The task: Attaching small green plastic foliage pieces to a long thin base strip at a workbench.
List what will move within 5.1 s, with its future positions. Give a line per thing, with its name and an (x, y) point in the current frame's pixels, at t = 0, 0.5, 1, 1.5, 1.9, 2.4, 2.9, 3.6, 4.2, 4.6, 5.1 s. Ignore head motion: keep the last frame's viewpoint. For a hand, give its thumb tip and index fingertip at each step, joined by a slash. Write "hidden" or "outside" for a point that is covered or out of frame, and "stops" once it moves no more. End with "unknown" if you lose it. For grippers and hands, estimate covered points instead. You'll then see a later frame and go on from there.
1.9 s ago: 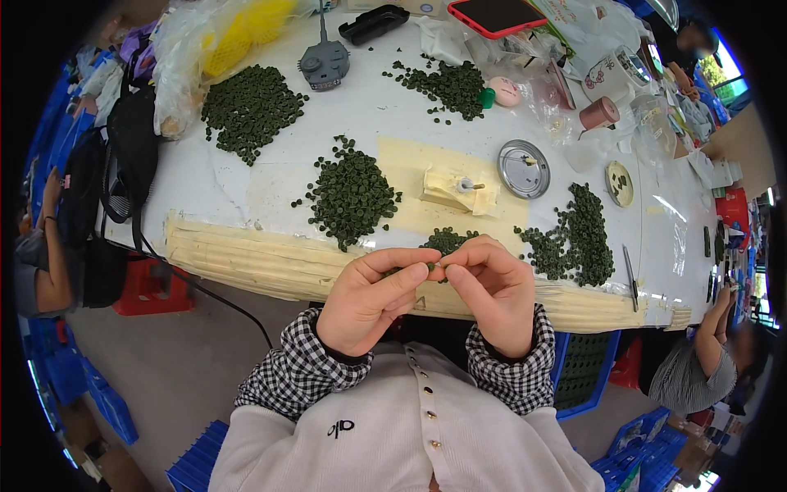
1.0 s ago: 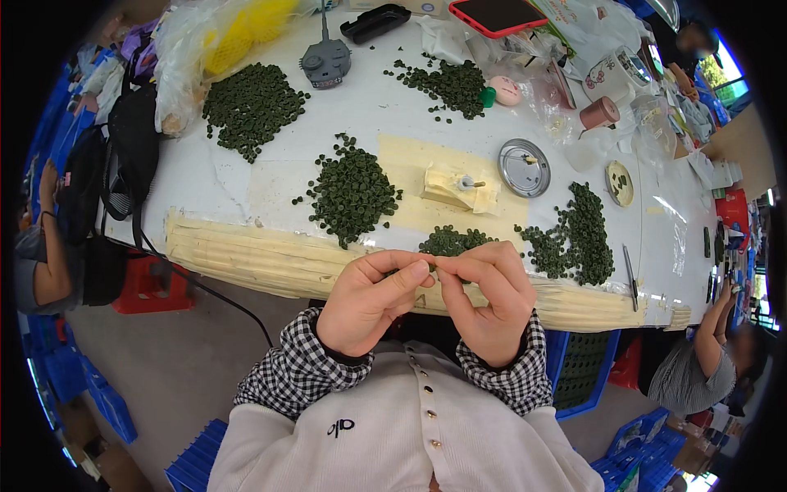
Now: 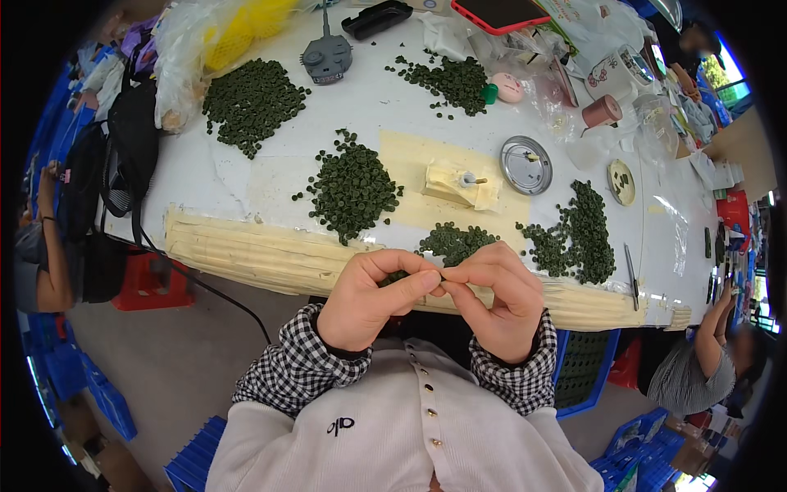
handful of small green plastic pieces: (393, 278) (392, 278) (390, 281) (386, 283) (365, 262) (360, 268) (385, 288) hidden hidden hidden hidden
left hand: (427, 276)/(436, 280) (425, 275)/(432, 283) (426, 281)/(432, 286) (423, 282)/(429, 278) (371, 226)/(385, 231) (365, 231)/(387, 214) (399, 246)/(428, 246) (403, 252)/(429, 244) (413, 257)/(432, 251) (421, 260)/(436, 264) (420, 252)/(432, 262)
right hand: (450, 284)/(453, 272) (448, 283)/(448, 271) (449, 286)/(452, 278) (445, 283)/(444, 274) (464, 256)/(469, 247) (425, 257)/(434, 250) (452, 258)/(452, 245) (454, 270)/(459, 259) (449, 274)/(453, 264) (444, 278)/(448, 266) (447, 271)/(446, 255)

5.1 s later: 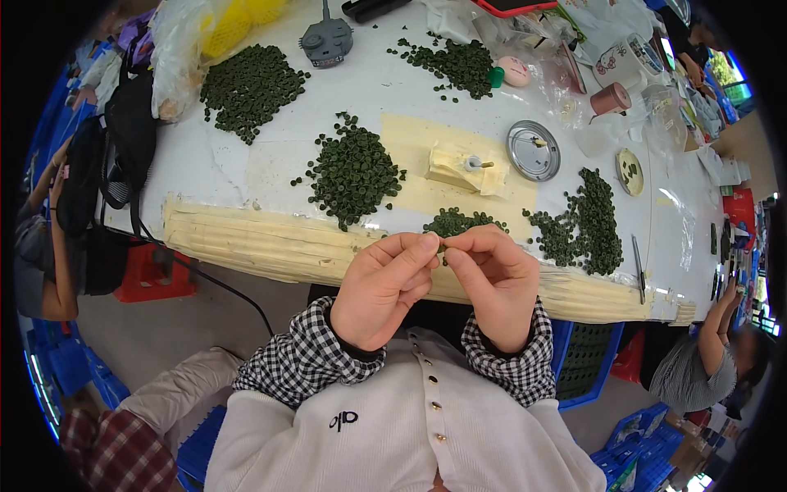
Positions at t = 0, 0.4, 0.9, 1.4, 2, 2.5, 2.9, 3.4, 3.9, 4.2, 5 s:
handful of small green plastic pieces: hidden hidden hidden (395, 270) (394, 271) (392, 271) (392, 272) (390, 268) (347, 243) (354, 255) hidden
small round green plastic piece: (441, 247) (438, 247) (446, 261) (445, 264) (443, 263) (441, 263) (441, 263) (438, 256) hidden hidden hidden
left hand: (424, 238)/(436, 248) (423, 238)/(436, 249) (431, 255)/(444, 262) (434, 266)/(443, 263) (433, 269)/(443, 262) (429, 270)/(439, 264) (430, 270)/(440, 263) (424, 264)/(433, 257) (343, 193)/(369, 189) (351, 216)/(378, 210) (401, 237)/(425, 237)
right hand: (452, 258)/(450, 242) (452, 264)/(453, 245) (454, 272)/(460, 259) (457, 270)/(457, 257) (455, 270)/(456, 259) (455, 267)/(454, 255) (454, 267)/(455, 255) (450, 262)/(452, 250) (438, 249)/(443, 241) (424, 239)/(431, 234) (448, 263)/(460, 256)

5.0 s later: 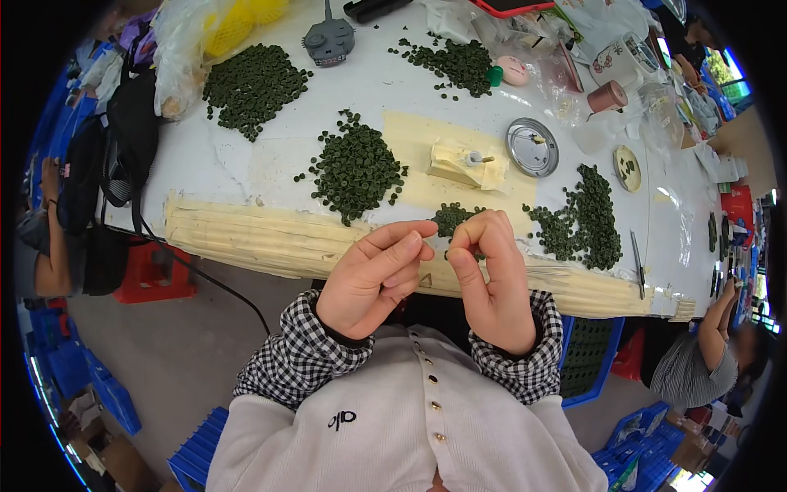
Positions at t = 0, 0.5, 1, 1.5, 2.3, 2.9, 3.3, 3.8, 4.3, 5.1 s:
handful of small green plastic pieces: hidden hidden (393, 256) (390, 258) (387, 260) (393, 261) (391, 265) (388, 266) (373, 260) (350, 249)
small round green plastic piece: hidden (429, 242) (431, 249) (438, 252) (437, 252) (438, 260) (440, 261) (438, 257) (411, 217) hidden
left hand: (404, 231)/(427, 231) (415, 243)/(434, 226) (418, 255)/(429, 236) (424, 257)/(430, 241) (423, 255)/(432, 242) (424, 257)/(434, 257) (426, 260)/(434, 260) (426, 261)/(433, 254) (395, 221)/(406, 220) (346, 208)/(374, 194)
right hand: (451, 255)/(462, 249) (450, 255)/(458, 253) (449, 254)/(457, 252) (446, 252)/(453, 248) (445, 254)/(450, 245) (450, 266)/(455, 253) (452, 264)/(457, 253) (449, 263)/(450, 253) (471, 238)/(473, 224) (436, 236)/(447, 226)

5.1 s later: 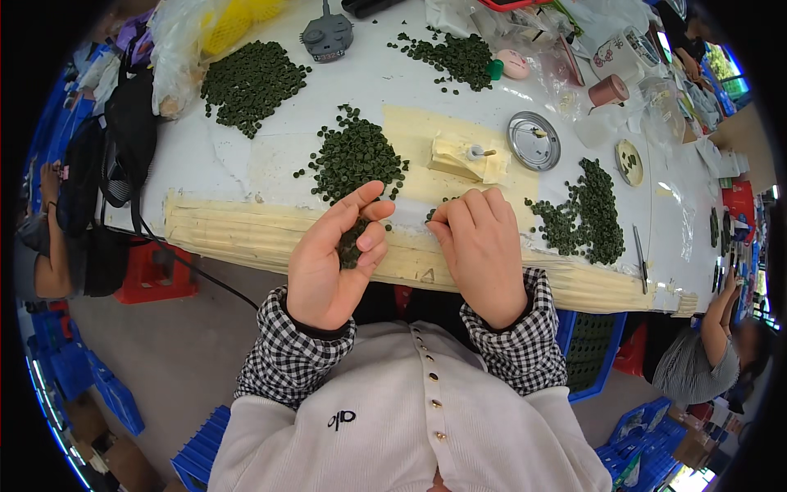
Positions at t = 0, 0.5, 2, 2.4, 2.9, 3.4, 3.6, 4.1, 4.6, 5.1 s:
handful of small green plastic pieces: (352, 245) (382, 267) hidden hidden hidden (393, 262) (393, 264) stops
small round green plastic piece: hidden hidden (438, 248) (434, 250) (439, 261) stops
left hand: (347, 203)/(375, 188) (391, 215)/(425, 217) (421, 241)/(442, 245) (420, 239)/(435, 256) (427, 247)/(437, 261) (429, 253)/(435, 261) (430, 258)/(436, 260) (429, 259)/(435, 262) (434, 266)/(438, 261) (433, 269)/(438, 262)
right hand: (438, 230)/(449, 221) (464, 233)/(468, 226) (455, 255)/(460, 241) (453, 260)/(454, 247) (450, 268)/(456, 257) (456, 262)/(458, 251) (456, 263)/(458, 252) (455, 267)/(458, 258) (455, 265)/(456, 256) (455, 267)/(450, 254)

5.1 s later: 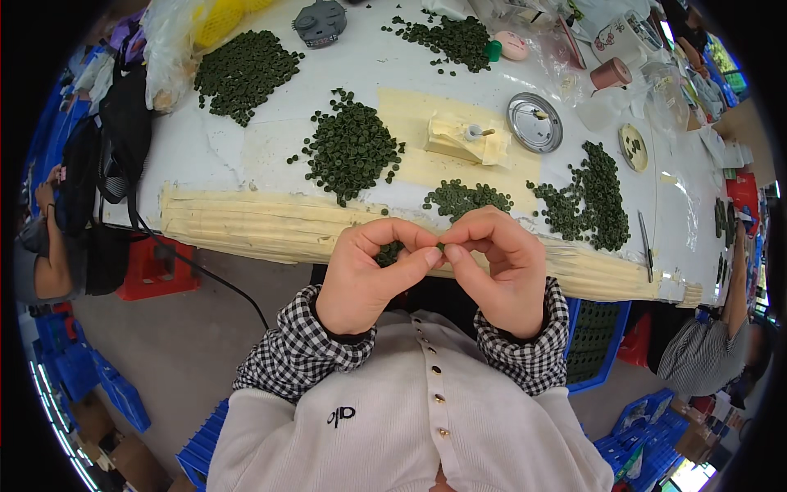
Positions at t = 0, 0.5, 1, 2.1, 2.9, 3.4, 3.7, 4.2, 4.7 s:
handful of small green plastic pieces: (387, 255) (335, 200) (328, 219) hidden hidden (384, 246) (383, 248) (390, 248) (383, 254)
small round green plastic piece: hidden hidden hidden (415, 225) (427, 229) (436, 237) (436, 241) (438, 250) (437, 250)
left hand: (431, 254)/(436, 247) (338, 165)/(357, 156) (318, 182)/(349, 175) (396, 217)/(421, 218) (411, 234)/(426, 219) (422, 244)/(424, 230) (425, 247)/(425, 234) (422, 252)/(426, 240) (425, 254)/(433, 248)
right hand: (454, 252)/(448, 238) (466, 224)/(472, 217) (434, 210)/(445, 202) (460, 240)/(462, 225) (456, 239)/(459, 229) (450, 245)/(456, 232) (448, 249)/(453, 236) (450, 260)/(451, 246) (452, 253)/(456, 242)

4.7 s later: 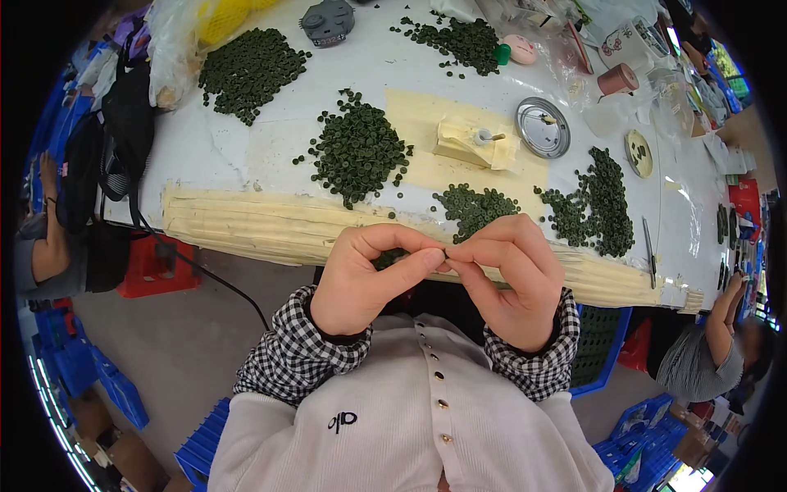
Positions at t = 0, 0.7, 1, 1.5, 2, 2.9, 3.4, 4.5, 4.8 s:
handful of small green plastic pieces: (390, 258) (419, 257) (393, 262) (317, 232) (315, 224) (311, 210) (291, 221) (279, 227) (279, 223)
small round green plastic piece: (444, 255) (477, 251) (452, 255) (358, 214) (328, 186) hidden hidden hidden hidden
left hand: (432, 258)/(440, 253) (466, 256)/(469, 251) (438, 260)/(443, 253) (345, 220)/(357, 219) (311, 193)/(328, 188) (307, 168)/(338, 149) (287, 183)/(308, 171) (275, 195)/(294, 182) (274, 192)/(296, 175)
right hand: (460, 258)/(464, 247) (486, 257)/(493, 248) (463, 260)/(465, 249) (428, 222)/(417, 203) (452, 234)/(427, 211) (453, 220)/(457, 212) (387, 238)/(407, 222) (376, 233)/(362, 188) (410, 249)/(401, 206)

